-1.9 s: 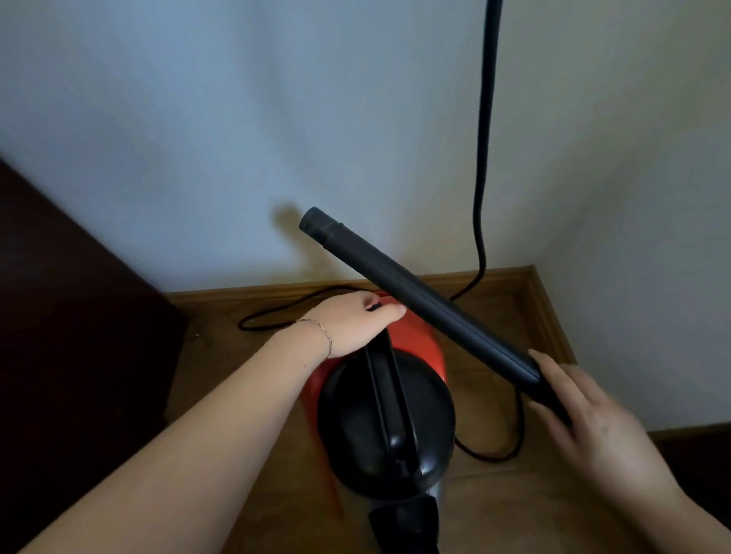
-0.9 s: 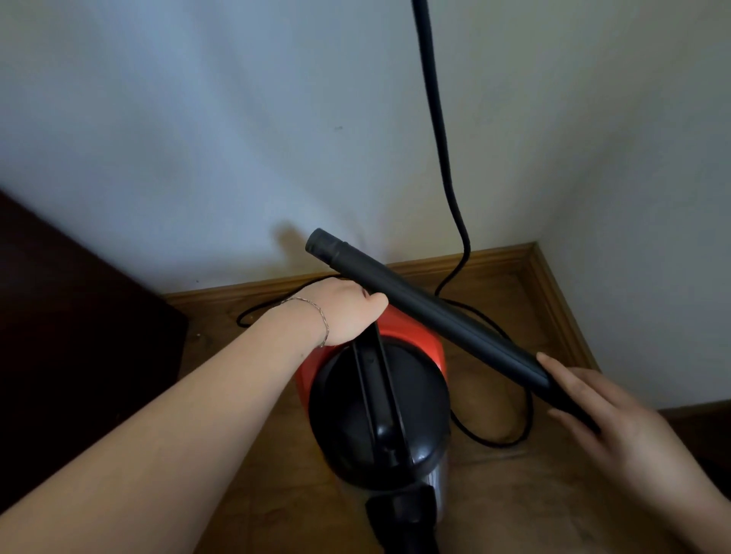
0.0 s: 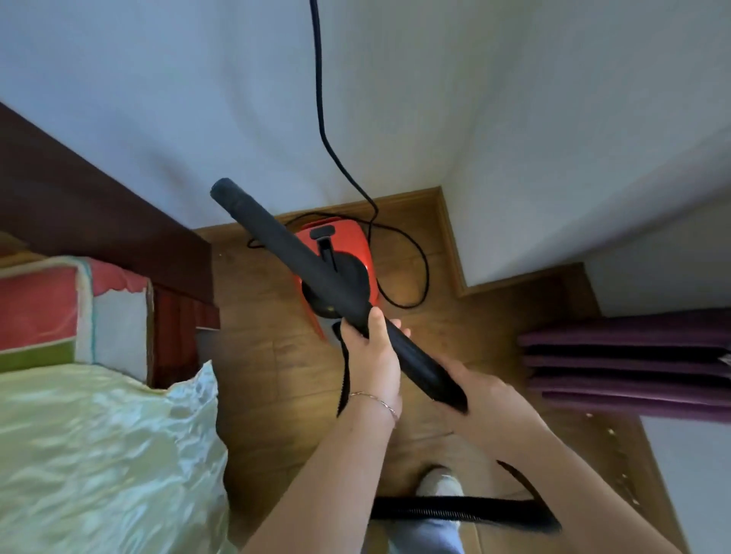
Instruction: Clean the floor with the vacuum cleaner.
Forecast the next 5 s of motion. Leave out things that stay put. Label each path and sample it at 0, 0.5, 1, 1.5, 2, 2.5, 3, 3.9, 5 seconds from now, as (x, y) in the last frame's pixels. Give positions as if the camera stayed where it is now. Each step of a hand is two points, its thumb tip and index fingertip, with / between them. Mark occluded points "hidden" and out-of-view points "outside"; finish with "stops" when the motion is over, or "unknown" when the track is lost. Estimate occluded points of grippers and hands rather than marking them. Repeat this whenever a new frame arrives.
black vacuum wand with hose: (337, 291) (401, 426) outside outside (649, 553) (613, 526) outside outside outside
left hand: (373, 308)/(362, 303) (407, 432)/(397, 416) outside outside outside/(613, 530) outside/(580, 502) outside/(600, 539) outside outside
right hand: (431, 403)/(423, 356) outside outside outside outside outside outside outside outside

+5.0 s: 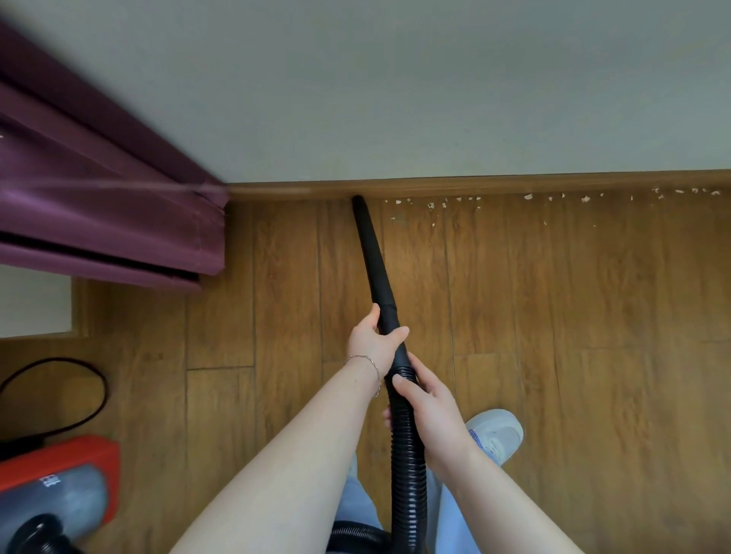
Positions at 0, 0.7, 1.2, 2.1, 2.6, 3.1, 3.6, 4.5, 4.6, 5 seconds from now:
black vacuum wand with hose: (382, 288) (424, 291) (462, 314) (517, 284) (554, 293) (609, 301) (589, 268) (599, 236) (610, 238) (642, 259)
left hand: (404, 326)/(374, 300) (441, 328)/(409, 299) (477, 362)/(443, 328) (524, 323)/(489, 291) (562, 336)/(524, 302) (618, 343)/(580, 306) (594, 305)/(558, 272) (589, 275)/(568, 247) (596, 277)/(578, 248) (627, 301)/(608, 268)
right hand: (389, 378)/(388, 349) (422, 378)/(426, 349) (457, 413)/(464, 384) (510, 362)/(523, 339) (549, 375)/(553, 350) (601, 377)/(594, 357) (582, 336)/(575, 320) (576, 287)/(560, 279) (585, 287)/(568, 278) (614, 309)/(603, 292)

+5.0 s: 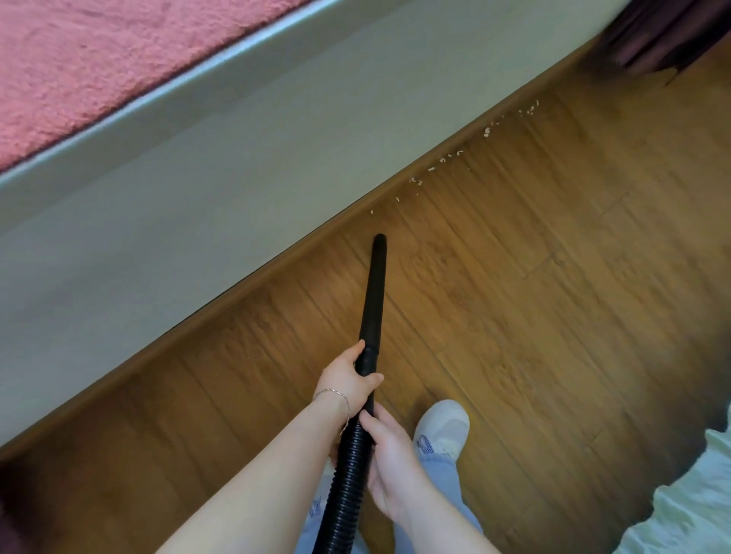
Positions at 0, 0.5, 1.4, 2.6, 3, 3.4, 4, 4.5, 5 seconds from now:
black vacuum wand with hose: (371, 324) (370, 295) (422, 272) (463, 221) (478, 203) (499, 197) (501, 165) (525, 149) (549, 132)
left hand: (381, 372)/(363, 335) (381, 340)/(359, 309) (434, 315)/(410, 284) (473, 263)/(446, 237) (485, 243)/(460, 218) (504, 238)/(481, 214) (504, 203)/(483, 181) (525, 188)/(504, 168) (551, 170)/(527, 150)
right hand: (356, 410)/(345, 391) (364, 376)/(357, 359) (413, 343)/(405, 331) (459, 283)/(448, 272) (471, 260)/(459, 249) (490, 252)/(477, 243) (493, 209)/(481, 210) (518, 193)/(504, 191) (544, 173)/(532, 170)

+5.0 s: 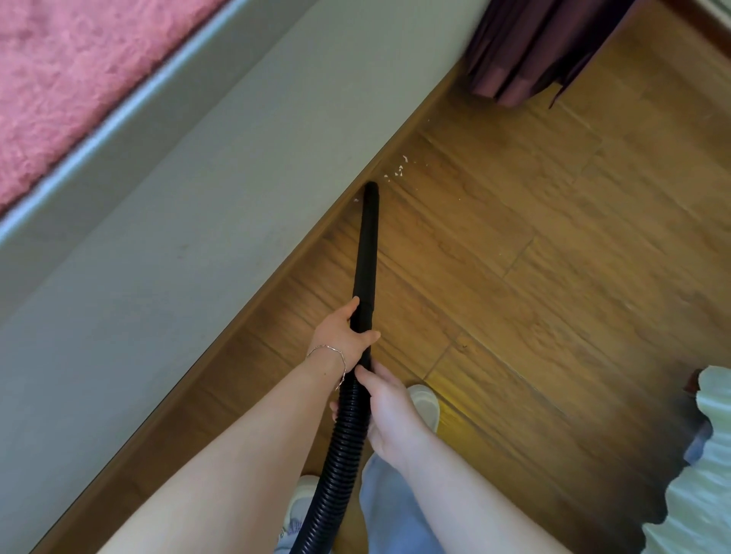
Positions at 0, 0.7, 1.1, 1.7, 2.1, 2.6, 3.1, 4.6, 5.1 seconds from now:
black vacuum wand with hose: (364, 282) (372, 303) (388, 289) (409, 284) (434, 261) (436, 249) (429, 221) (518, 322) (448, 193)
left hand: (377, 329)/(355, 293) (397, 349)/(364, 314) (412, 337)/(380, 303) (439, 338)/(409, 306) (454, 307)/(426, 285) (444, 296)/(421, 271) (430, 265)/(416, 250) (504, 366)/(493, 336) (446, 231)/(433, 224)
right hand: (350, 365)/(339, 355) (379, 394)/(366, 385) (398, 378)/(388, 369) (454, 388)/(439, 373) (464, 354)/(456, 335) (448, 338)/(442, 321) (422, 303)/(418, 287) (495, 405)/(489, 378) (445, 262)/(436, 255)

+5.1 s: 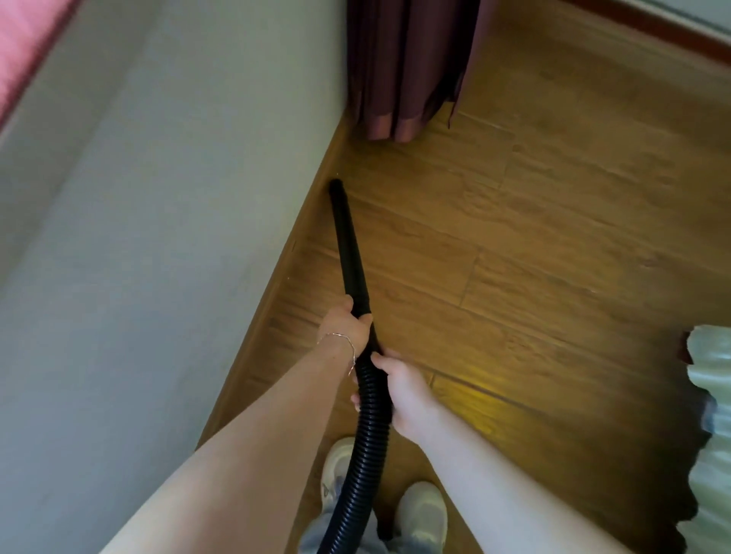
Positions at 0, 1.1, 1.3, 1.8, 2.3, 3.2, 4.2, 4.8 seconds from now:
black vacuum wand with hose: (354, 276) (381, 365) (385, 373) (331, 510) outside outside outside hidden
left hand: (366, 312)/(356, 303) (428, 376)/(384, 366) (426, 378)/(381, 369) (388, 487)/(353, 482) outside outside outside outside
right hand: (367, 357)/(357, 352) (467, 414)/(448, 408) (465, 416)/(455, 415) (431, 517)/(405, 507) outside outside outside outside

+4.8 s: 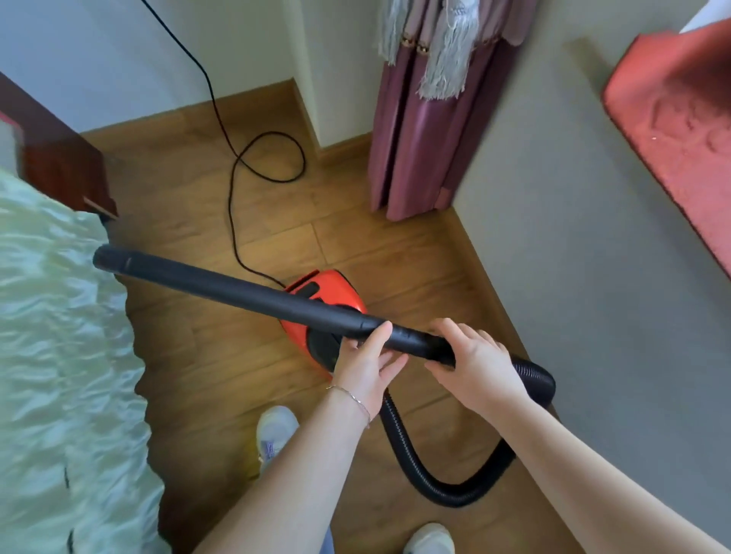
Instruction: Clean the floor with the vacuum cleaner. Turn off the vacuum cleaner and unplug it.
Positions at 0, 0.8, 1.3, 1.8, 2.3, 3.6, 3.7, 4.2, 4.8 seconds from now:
black vacuum wand with hose: (280, 305) (226, 250) (269, 248) (285, 245) (313, 250) (319, 268) stops
left hand: (391, 323)/(383, 319) (249, 231)/(255, 240) (310, 298)/(311, 288) (312, 296)/(313, 289) (312, 314)/(314, 297) (272, 266)/(261, 224) (246, 242)/(236, 213) outside outside
right hand: (426, 356)/(426, 327) (342, 267)/(345, 250) (342, 271)/(349, 260) (353, 272)/(359, 263) (367, 275)/(372, 268) (296, 265)/(303, 234) (287, 263)/(297, 225) (177, 53)/outside outside

